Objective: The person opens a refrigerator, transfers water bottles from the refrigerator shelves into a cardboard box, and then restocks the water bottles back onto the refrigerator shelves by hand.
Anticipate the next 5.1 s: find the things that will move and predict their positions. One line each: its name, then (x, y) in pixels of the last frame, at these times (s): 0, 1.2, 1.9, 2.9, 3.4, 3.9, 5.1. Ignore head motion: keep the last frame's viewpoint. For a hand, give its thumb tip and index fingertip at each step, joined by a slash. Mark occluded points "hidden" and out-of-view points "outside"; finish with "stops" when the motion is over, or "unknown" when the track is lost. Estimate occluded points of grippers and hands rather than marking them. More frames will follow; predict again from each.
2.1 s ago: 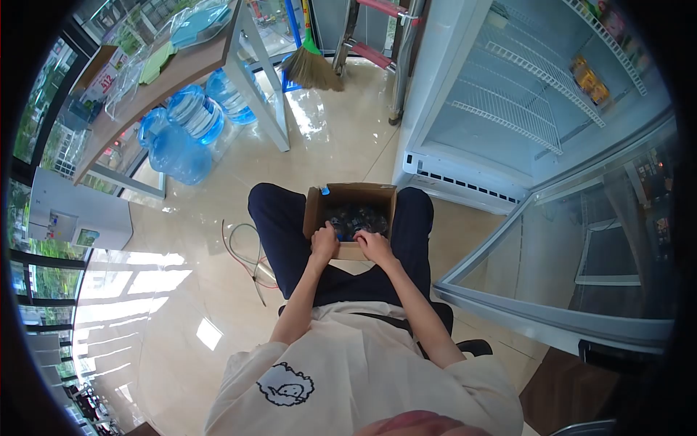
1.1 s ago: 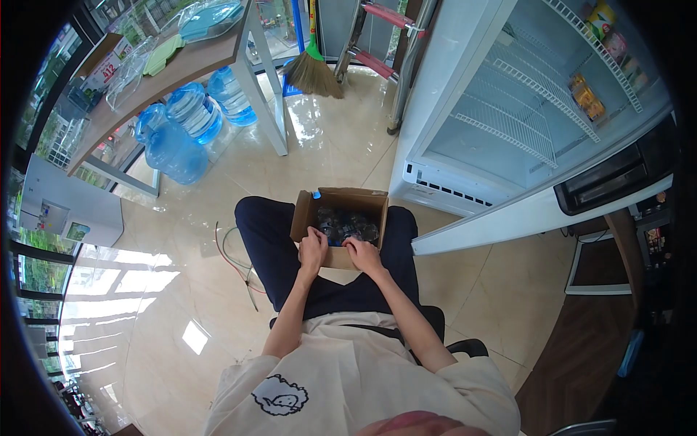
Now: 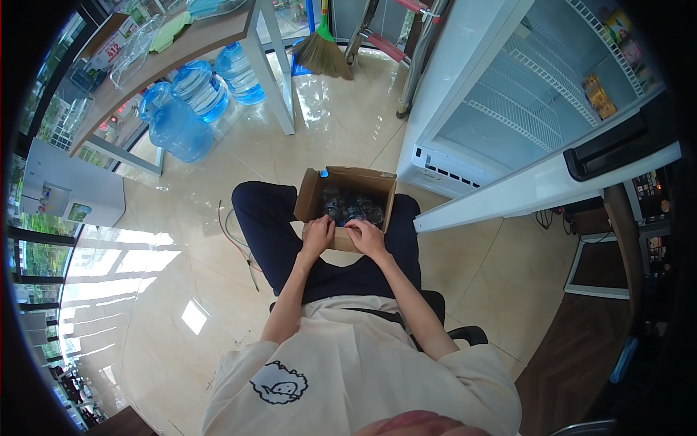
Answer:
cardboard box of water bottles: (350, 206) (355, 205) (367, 204) (406, 203) (398, 205) stops
left hand: (334, 222)/(329, 224) (348, 225)/(345, 226) (365, 227)/(361, 224) (406, 220)/(404, 219) (589, 322)/(575, 312) (547, 385)/(545, 358) (549, 346)/(543, 328)
right hand: (349, 228)/(348, 226) (354, 228)/(354, 225) (368, 227)/(369, 224) (403, 231)/(403, 226) (396, 225)/(394, 224) stops

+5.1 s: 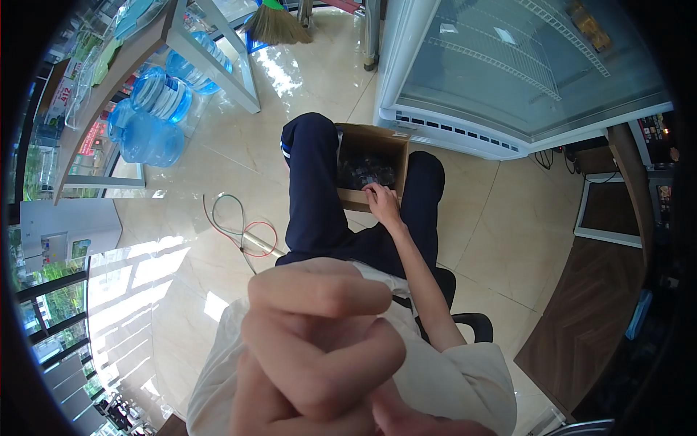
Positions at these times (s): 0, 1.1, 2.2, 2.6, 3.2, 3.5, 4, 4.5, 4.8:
left hand: outside/(457, 426) (443, 392)/(437, 364) (438, 253)/(427, 240) (417, 383)/(418, 388) (416, 346)/(388, 360) (434, 339)/(418, 380) (422, 351)/(406, 414) (409, 350)/(400, 413) (406, 354)/(397, 401)

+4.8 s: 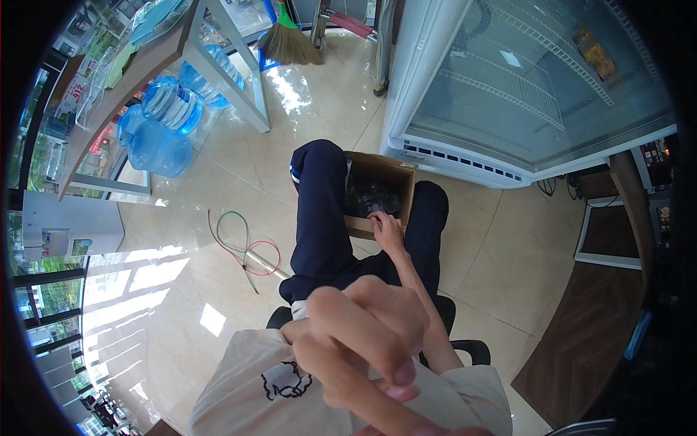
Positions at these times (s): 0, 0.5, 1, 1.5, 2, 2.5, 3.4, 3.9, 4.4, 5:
left hand: (411, 385)/(403, 424) (394, 397)/(389, 418) (390, 408)/(383, 432) (390, 388)/(383, 428) (429, 270)/(416, 255) (405, 176)/(440, 153) (416, 410)/(444, 424) (370, 366)/outside (344, 407)/outside (361, 391)/outside

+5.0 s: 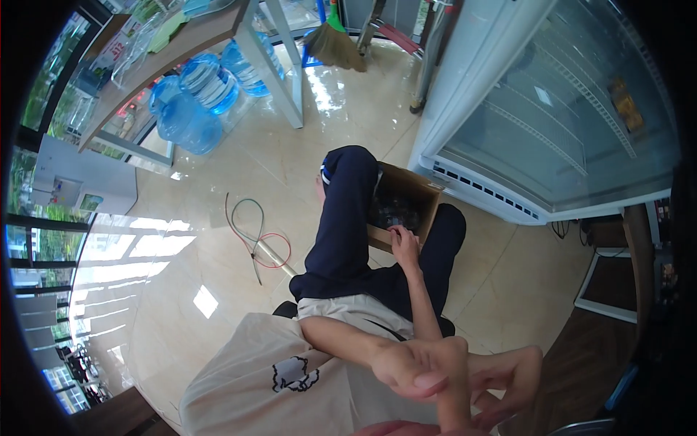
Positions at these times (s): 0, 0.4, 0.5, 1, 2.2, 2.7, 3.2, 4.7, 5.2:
left hand: (410, 381)/outside (400, 382)/outside (405, 389)/outside (401, 389)/outside (431, 403)/(483, 427) (397, 194)/(415, 196) (412, 199)/(438, 196) (433, 244)/(437, 238) (432, 242)/(435, 240)

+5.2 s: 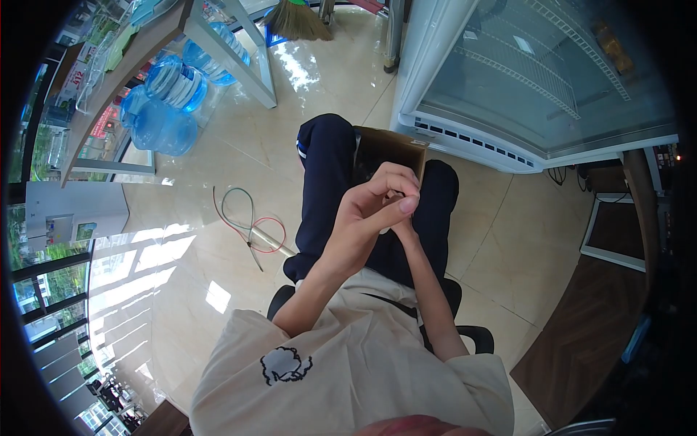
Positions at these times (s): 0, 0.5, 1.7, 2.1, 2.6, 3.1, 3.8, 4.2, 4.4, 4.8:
cardboard box of water bottles: (384, 170) (383, 170) (384, 175) (384, 174) (383, 173) (373, 171) (339, 168) (318, 171) (316, 174) (314, 177)
glass refrigerator door: (537, 68) (537, 68) (537, 68) (537, 68) (537, 68) (537, 68) (537, 68) (537, 68) (537, 68) (558, 65)
left hand: (411, 206)/(415, 203) (402, 192)/(408, 206) (352, 161)/(367, 182) (364, 161)/(372, 167) (371, 187)/(353, 172) (339, 177)/(336, 158) (303, 179)/(314, 161) (314, 202)/(330, 198) stops
right hand: (379, 197)/(381, 193) (383, 195)/(384, 191) (382, 196)/(380, 195) (378, 198)/(379, 195) (368, 215)/(373, 197) (359, 217)/(363, 196) (335, 221)/(334, 195) (338, 198)/(338, 182) (394, 88)/(415, 55) outside

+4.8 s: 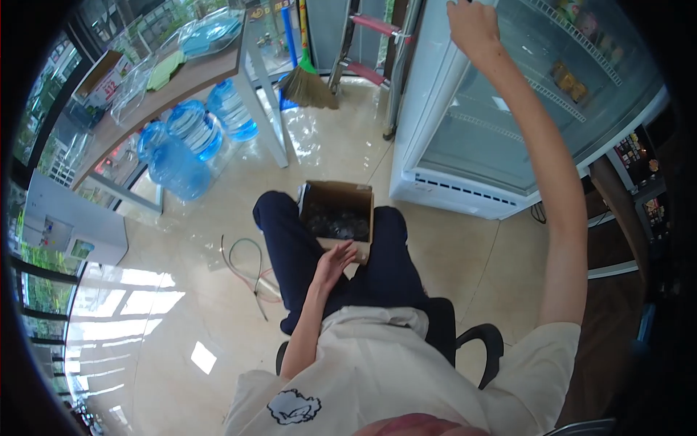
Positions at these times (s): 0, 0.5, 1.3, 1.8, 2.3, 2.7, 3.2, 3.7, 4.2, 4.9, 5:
cardboard box of water bottles: (337, 218) (335, 237) (334, 210) (342, 209) (346, 206) (356, 204) (363, 219) stops
glass refrigerator door: (516, 107) (519, 118) (522, 157) (570, 218) (575, 228) (571, 234) (575, 239) stops
left hand: (336, 244)/(349, 242) (333, 247)/(347, 244) (334, 241)/(342, 234) (343, 244)/(349, 238) (345, 247)/(345, 237) (355, 249)/(351, 237) (357, 263)/(356, 252) (359, 286)/(361, 275) (363, 304)/(366, 295) (382, 298)/(383, 290) (387, 296)/(388, 288)
right hand: (463, 21)/(457, 12) (459, 15)/(462, 3) (403, 201)/(405, 203) (429, 258)/(426, 255) (439, 259)/(441, 255) (432, 270)/(433, 265) (426, 275)/(426, 272) (423, 284)/(425, 281) (423, 316)/(422, 313) (435, 324)/(434, 322) (437, 323)/(436, 320)

